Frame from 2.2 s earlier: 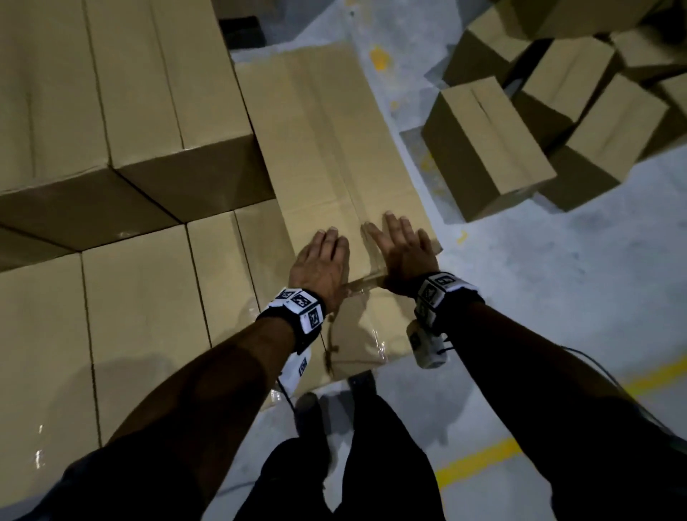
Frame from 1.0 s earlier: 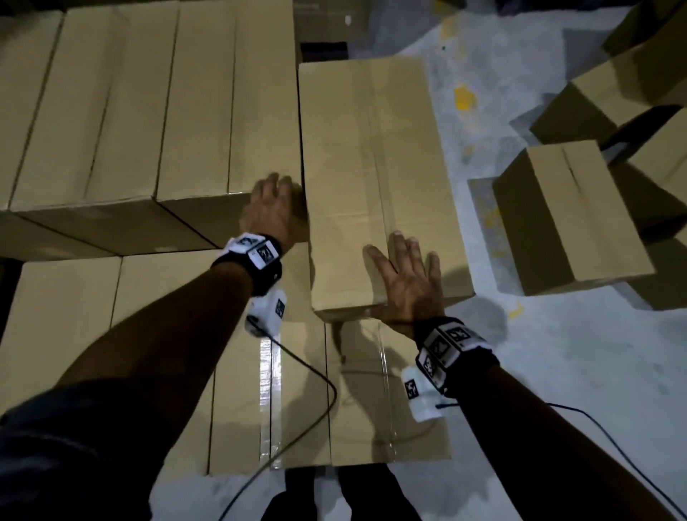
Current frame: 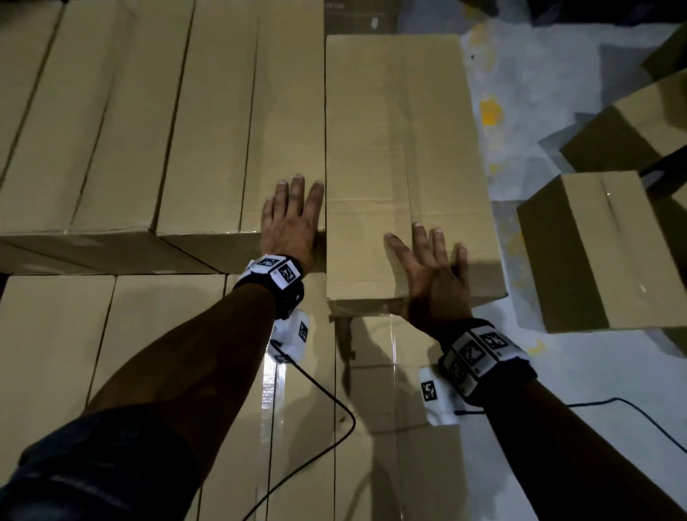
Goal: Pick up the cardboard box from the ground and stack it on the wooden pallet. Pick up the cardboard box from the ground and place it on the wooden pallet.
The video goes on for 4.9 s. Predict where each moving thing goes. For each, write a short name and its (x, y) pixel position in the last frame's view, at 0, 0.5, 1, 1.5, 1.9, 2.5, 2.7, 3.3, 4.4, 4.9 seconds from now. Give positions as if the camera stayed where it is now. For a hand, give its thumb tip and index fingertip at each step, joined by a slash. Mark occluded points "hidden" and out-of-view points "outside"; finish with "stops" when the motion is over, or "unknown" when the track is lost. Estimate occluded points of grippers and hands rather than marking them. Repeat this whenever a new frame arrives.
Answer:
taped brown cardboard box: (408, 163) (402, 129) (403, 122) (402, 120) (403, 121) (401, 117) (398, 115) (389, 138) stops
left hand: (304, 237)/(315, 178) (298, 241)/(316, 177) (336, 247)/(325, 181) (333, 236)/(327, 184) (332, 239)/(325, 189) (330, 238)/(324, 184) (329, 237)/(324, 182) (341, 393)/(334, 341) outside outside
right hand: (383, 304)/(395, 232) (380, 248)/(390, 176) (382, 237)/(389, 165) (379, 237)/(388, 167) (381, 239)/(388, 172) (378, 238)/(386, 171) (389, 239)/(387, 173) (432, 441)/(452, 385) outside outside

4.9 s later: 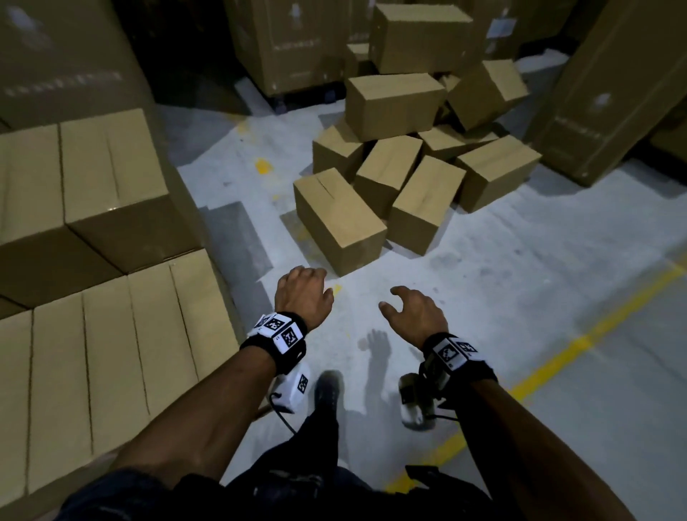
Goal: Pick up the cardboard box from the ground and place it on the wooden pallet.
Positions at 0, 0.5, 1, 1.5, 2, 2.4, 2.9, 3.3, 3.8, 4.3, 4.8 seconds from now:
left hand: (329, 286)/(321, 273) (272, 187)/(264, 182) (151, 160)/(137, 163) (110, 184)/(87, 198) (107, 199)/(91, 224) (102, 202)/(84, 224) (100, 202)/(83, 224) (99, 202)/(83, 225) (100, 205)/(84, 226) (102, 198)/(90, 219) (119, 184)/(112, 201)
right hand: (382, 301)/(392, 289) (316, 199)/(323, 193) (196, 137)/(197, 136) (131, 117)/(126, 114) (97, 123)/(89, 114) (81, 134)/(76, 121) (80, 136)/(77, 124) (80, 137)/(76, 124) (79, 138)/(74, 124) (79, 136)/(68, 130) (101, 165)/(86, 174)

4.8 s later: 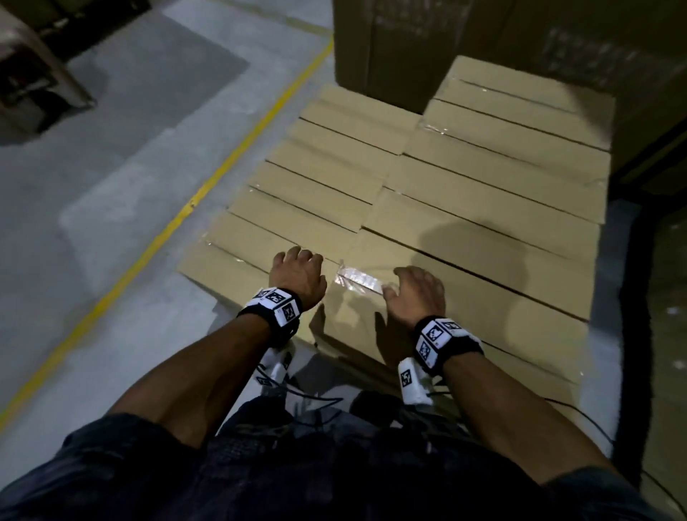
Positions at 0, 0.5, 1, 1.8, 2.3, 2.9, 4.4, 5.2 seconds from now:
left hand: (322, 274)/(314, 258) (161, 289)/(158, 279) outside outside outside unknown
right hand: (384, 285)/(394, 270) (208, 270)/(220, 248) outside outside outside unknown

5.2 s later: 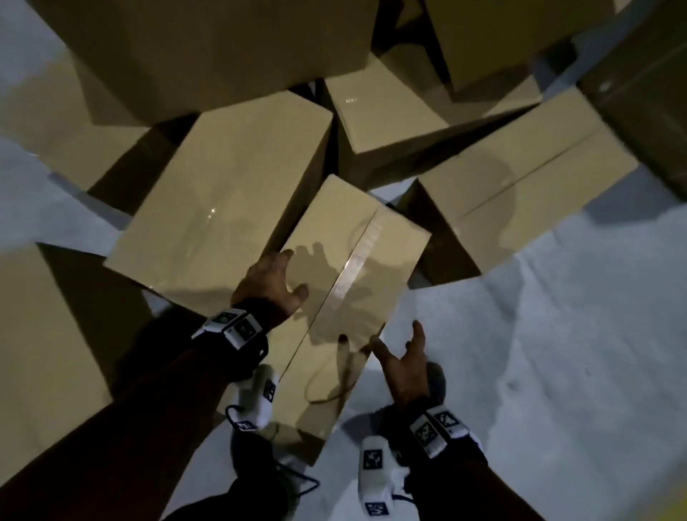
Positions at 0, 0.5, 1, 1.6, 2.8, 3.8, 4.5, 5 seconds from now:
taped brown cardboard box: (327, 301) (323, 309) (342, 315) (355, 323) hidden hidden hidden hidden
left hand: (305, 287)/(289, 252) (312, 282)/(297, 240) (334, 292)/(318, 246) (334, 320)/(313, 274) unknown
right hand: (371, 339)/(413, 321) (338, 324)/(385, 311) (364, 330)/(414, 315) (378, 342)/(426, 325) unknown

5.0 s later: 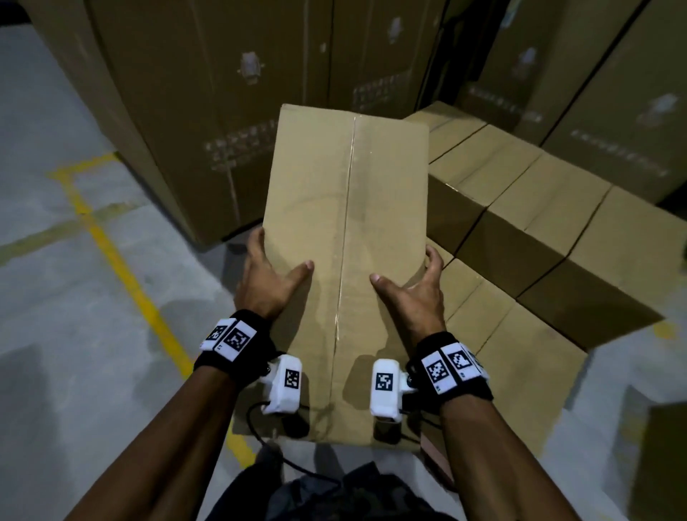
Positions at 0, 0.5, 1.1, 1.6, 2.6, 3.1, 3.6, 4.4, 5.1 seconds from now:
taped brown cardboard box: (341, 269) (333, 210) (339, 174) (327, 167) (340, 183) (343, 183) (344, 184) (342, 178) (328, 177)
left hand: (310, 259)/(263, 226) (311, 195)/(289, 169) (325, 160)/(313, 143) (318, 150)/(316, 139) (330, 170)/(325, 157) (332, 170)/(328, 157) (333, 172)/(329, 158) (305, 190)/(316, 176) (274, 205)/(295, 190)
right hand: (372, 273)/(426, 245) (355, 203)/(402, 200) (358, 170)/(396, 175) (342, 167)/(378, 178) (353, 187)/(385, 195) (355, 191)/(387, 197) (354, 188)/(388, 193) (328, 207)/(352, 204) (302, 232)/(326, 220)

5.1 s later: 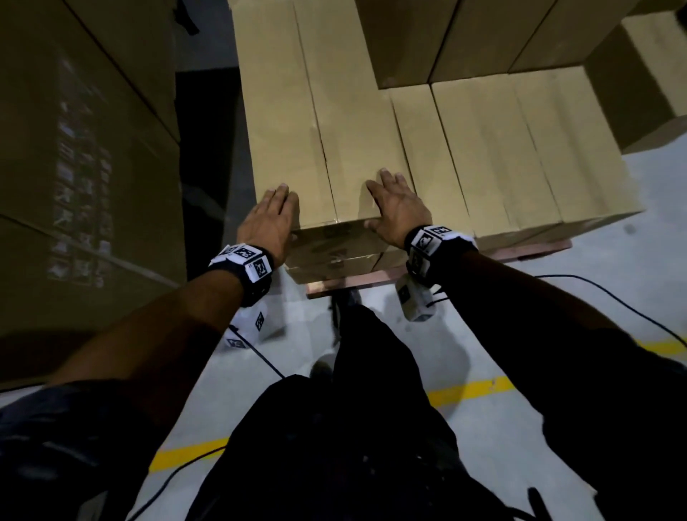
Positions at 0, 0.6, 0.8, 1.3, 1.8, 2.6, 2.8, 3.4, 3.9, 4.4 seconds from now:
taped brown cardboard box: (319, 124) (316, 122) (316, 121) (313, 130) (314, 114) (310, 115) (310, 114) (312, 114) (311, 106) (316, 112)
left hand: (292, 234)/(289, 187) (287, 234)/(284, 187) (289, 233)/(286, 188) (283, 238)/(270, 204) (276, 157)/(255, 135) (278, 110)/(244, 113) (277, 107)/(243, 112) (279, 110)/(235, 107) (315, 193)/(295, 151) (306, 234)/(306, 179)
right hand: (368, 223)/(371, 180) (367, 220)/(368, 180) (367, 221)/(368, 181) (383, 219)/(390, 192) (362, 152)/(378, 126) (336, 99)/(376, 80) (336, 98)/(376, 78) (337, 99)/(375, 78) (348, 172)/(349, 138) (381, 220)/(367, 173)

